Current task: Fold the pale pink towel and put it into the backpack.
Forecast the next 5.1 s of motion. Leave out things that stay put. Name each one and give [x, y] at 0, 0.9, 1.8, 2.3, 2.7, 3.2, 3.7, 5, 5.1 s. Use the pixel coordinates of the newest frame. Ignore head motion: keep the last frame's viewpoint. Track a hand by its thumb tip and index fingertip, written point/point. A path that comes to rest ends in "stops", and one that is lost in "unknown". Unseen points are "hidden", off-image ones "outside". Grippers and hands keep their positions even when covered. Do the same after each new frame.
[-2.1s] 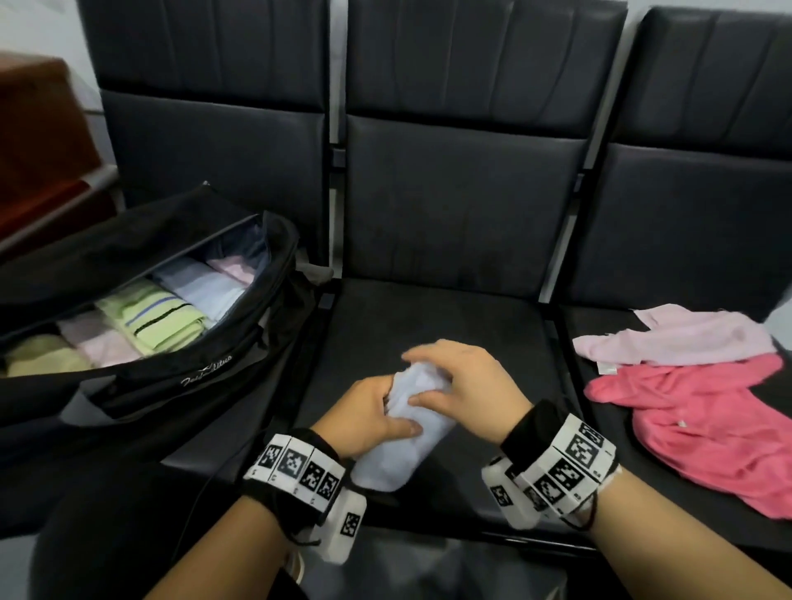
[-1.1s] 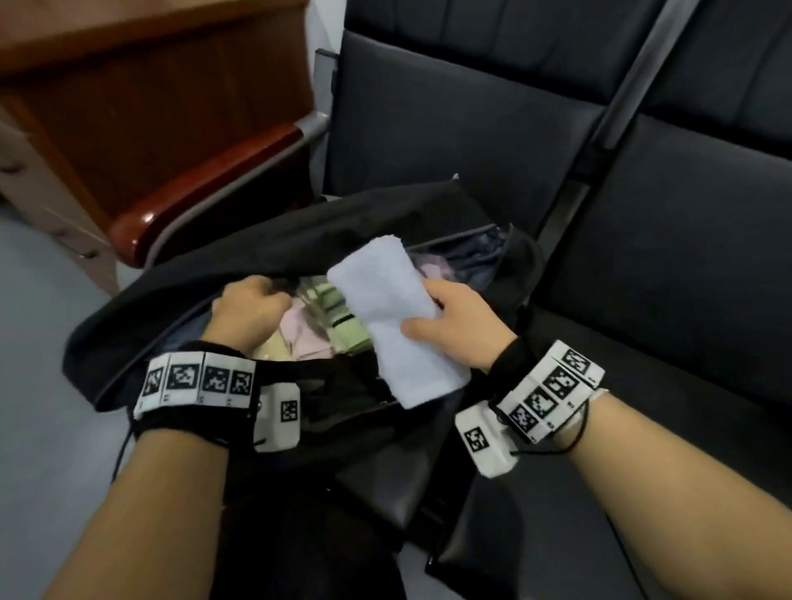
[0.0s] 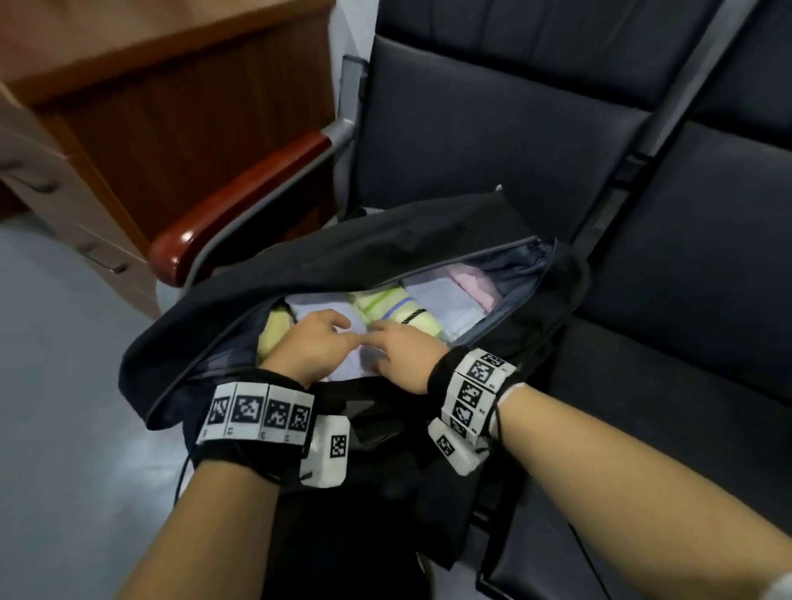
light blue towel: [332, 324] hidden hidden hidden [401, 382] stops
pale pink towel: outside outside outside [665, 490] [633, 500] [615, 519] [535, 427] [595, 484] [583, 484]
left hand: [356, 333]/[348, 321] outside outside outside outside outside [608, 465]/[611, 460] [784, 544]/outside [757, 514]/[771, 535]
right hand: [373, 360]/[360, 344] outside outside outside outside outside outside outside outside

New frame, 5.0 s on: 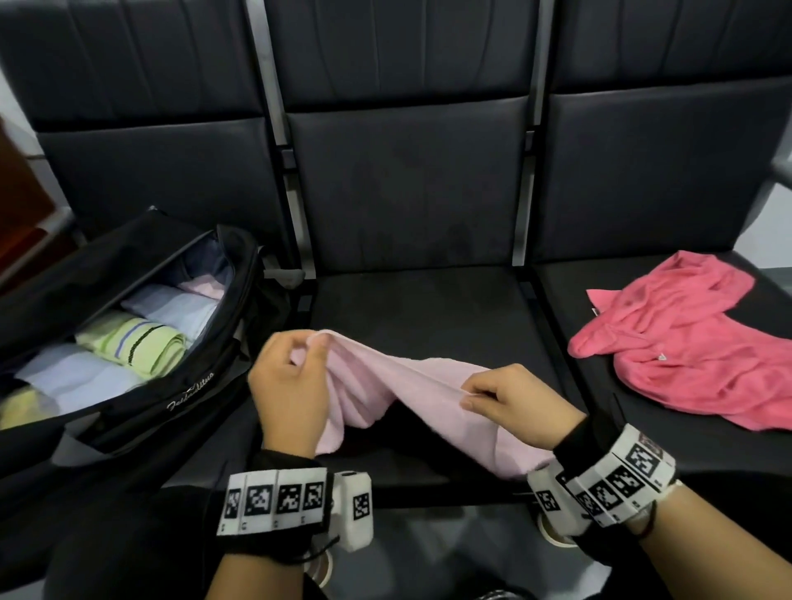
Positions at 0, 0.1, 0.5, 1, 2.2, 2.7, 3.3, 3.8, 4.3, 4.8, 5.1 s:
pale pink towel: [415, 393] [408, 398] [422, 396] [424, 427] [414, 437] [374, 416] [340, 369] [388, 330] [396, 302] [405, 353] [408, 402]
left hand: [319, 337]/[324, 343] [283, 327]/[288, 333] [324, 311]/[329, 312] [404, 359]/[413, 349] [390, 368]/[405, 355] [311, 336]/[327, 316] [208, 304]/[220, 275] [175, 265]/[185, 231] [228, 210]/[239, 195] [270, 349]/[287, 343] [283, 395]/[299, 393]
right hand: [461, 401]/[467, 413] [474, 397]/[477, 407] [470, 350]/[451, 336] [420, 368]/[425, 373] [432, 406]/[444, 408] [462, 433]/[472, 430] [485, 324]/[485, 324] [550, 232]/[548, 211] [527, 185]/[525, 183] [525, 324]/[525, 327] [518, 353]/[519, 355]

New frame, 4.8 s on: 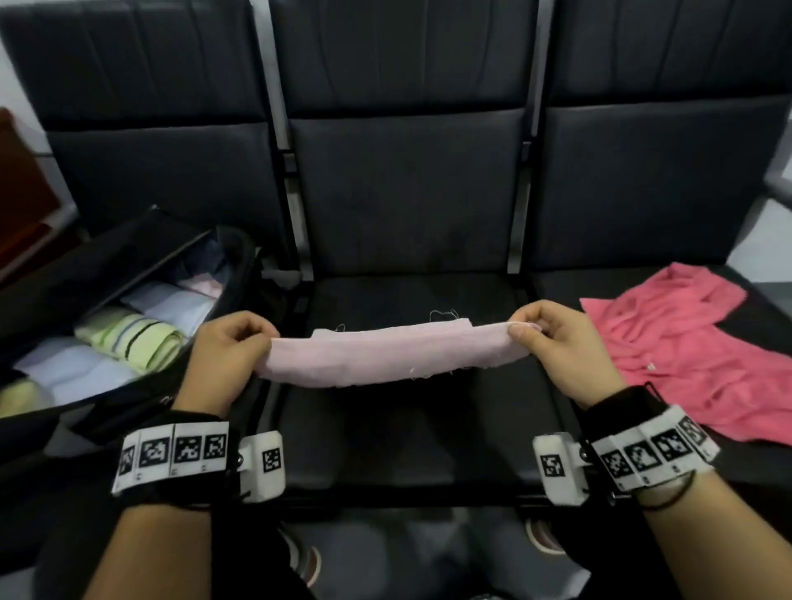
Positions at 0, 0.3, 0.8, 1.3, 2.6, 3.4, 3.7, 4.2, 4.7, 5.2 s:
pale pink towel: [394, 354] [396, 402] [400, 400] [398, 398] [387, 412] [374, 411] [373, 411] [377, 402] stops
left hand: [262, 347]/[278, 341] [274, 393]/[290, 391] [290, 367]/[302, 356] [304, 355]/[315, 347] [337, 403]/[345, 398] [338, 422]/[350, 396] [329, 427]/[342, 402] [349, 420]/[366, 417] [380, 455]/[376, 427] [356, 423]/[370, 424]
right hand: [511, 329]/[511, 332] [505, 357]/[505, 359] [491, 348]/[490, 345] [479, 343]/[477, 341] [417, 379]/[410, 356] [396, 416]/[382, 401] [392, 436]/[377, 423] [391, 464]/[381, 460] [407, 433]/[394, 432] [420, 454]/[398, 435]

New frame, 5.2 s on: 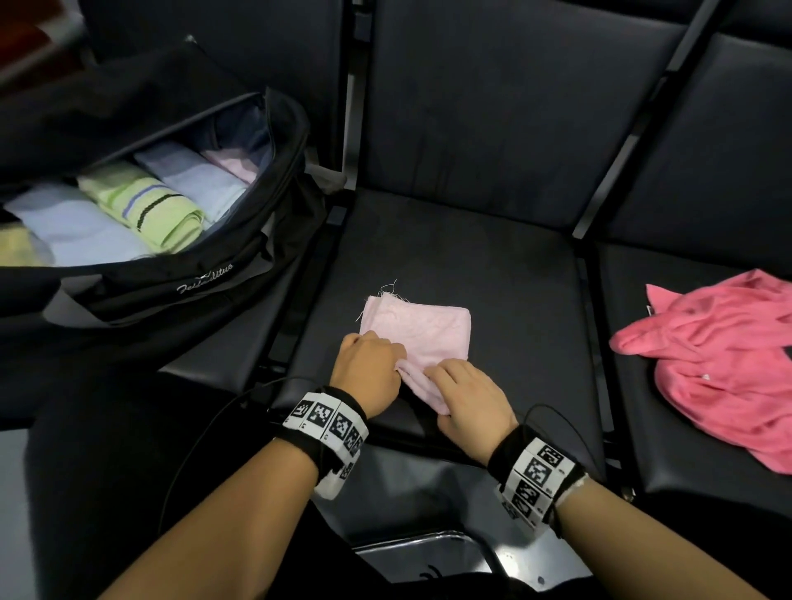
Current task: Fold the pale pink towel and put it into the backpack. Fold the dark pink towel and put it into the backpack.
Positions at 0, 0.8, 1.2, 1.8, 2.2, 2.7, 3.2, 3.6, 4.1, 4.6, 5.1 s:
pale pink towel: [418, 343] [429, 358] [428, 358] [428, 372] [435, 366] [306, 278] [154, 197] outside outside outside outside
left hand: [389, 362]/[401, 366] [385, 342]/[379, 348] [387, 332]/[379, 339] [384, 348]/[390, 343] [428, 382]/[437, 352] [317, 270]/[311, 250] [102, 211]/[103, 205] outside outside outside outside
right hand: [451, 410]/[431, 385] [470, 353]/[474, 341] [465, 354]/[470, 332] [461, 366]/[467, 361] [446, 347]/[436, 332] [311, 268]/[321, 229] [174, 203]/[168, 181] [5, 209]/outside outside [9, 292]/outside [27, 265]/[17, 222]

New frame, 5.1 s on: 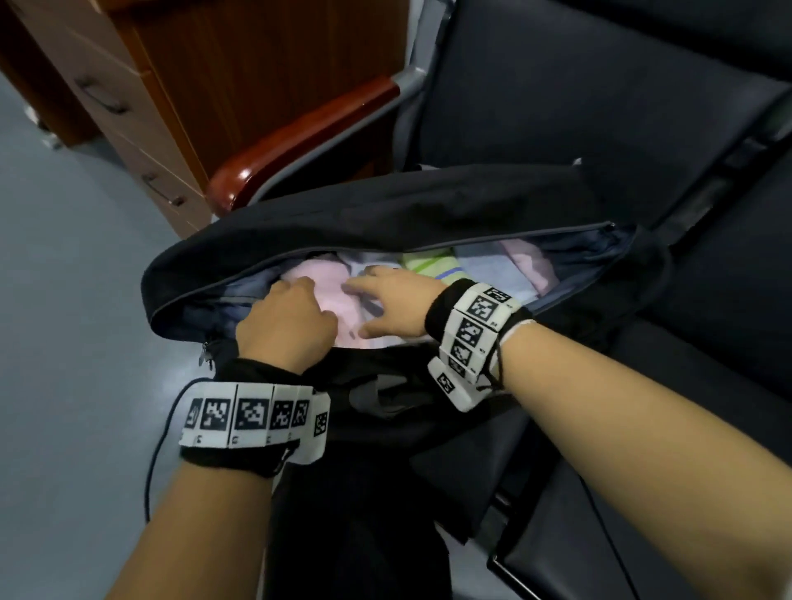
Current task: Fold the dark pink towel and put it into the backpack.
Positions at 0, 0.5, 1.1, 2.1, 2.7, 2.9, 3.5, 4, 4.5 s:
pale pink towel: [332, 294] [378, 338] stops
left hand: [320, 313]/[310, 288] outside outside outside outside outside outside [749, 565]/outside outside
right hand: [356, 332]/[350, 279] outside outside outside outside outside outside outside outside

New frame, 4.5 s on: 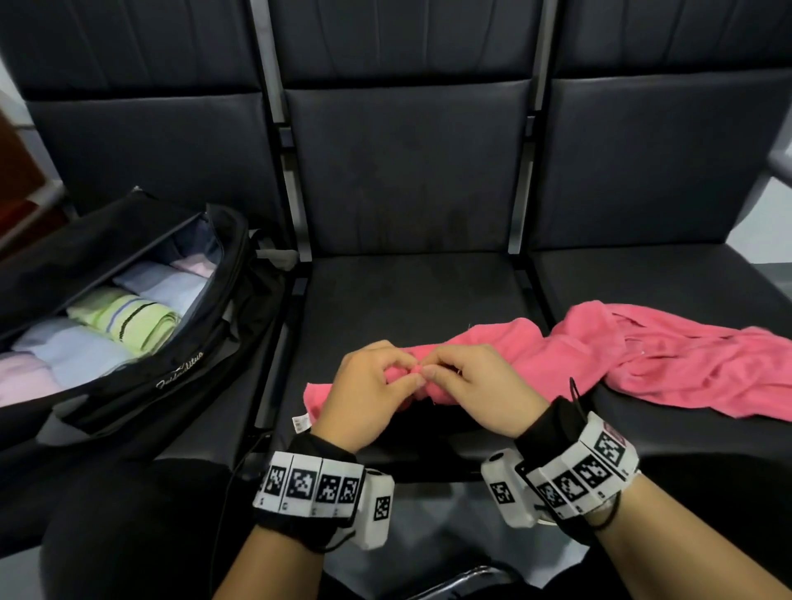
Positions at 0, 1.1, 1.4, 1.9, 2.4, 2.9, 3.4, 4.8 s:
dark pink towel: [495, 353] [383, 370] [410, 368] [418, 390] [417, 396] [409, 398] [391, 392] [334, 340]
left hand: [424, 374]/[426, 370] [254, 291]/[255, 294] [354, 314]/[367, 305] [406, 357]/[413, 340] [422, 368]/[421, 349] [409, 367]/[414, 351] [367, 353]/[382, 340] [186, 252]/[203, 230]
right hand: [423, 370]/[421, 381] [484, 354]/[479, 343] [459, 349]/[428, 335] [420, 364]/[427, 374] [418, 355]/[431, 364] [415, 357]/[421, 369] [411, 394]/[412, 391] [485, 309]/[493, 301]

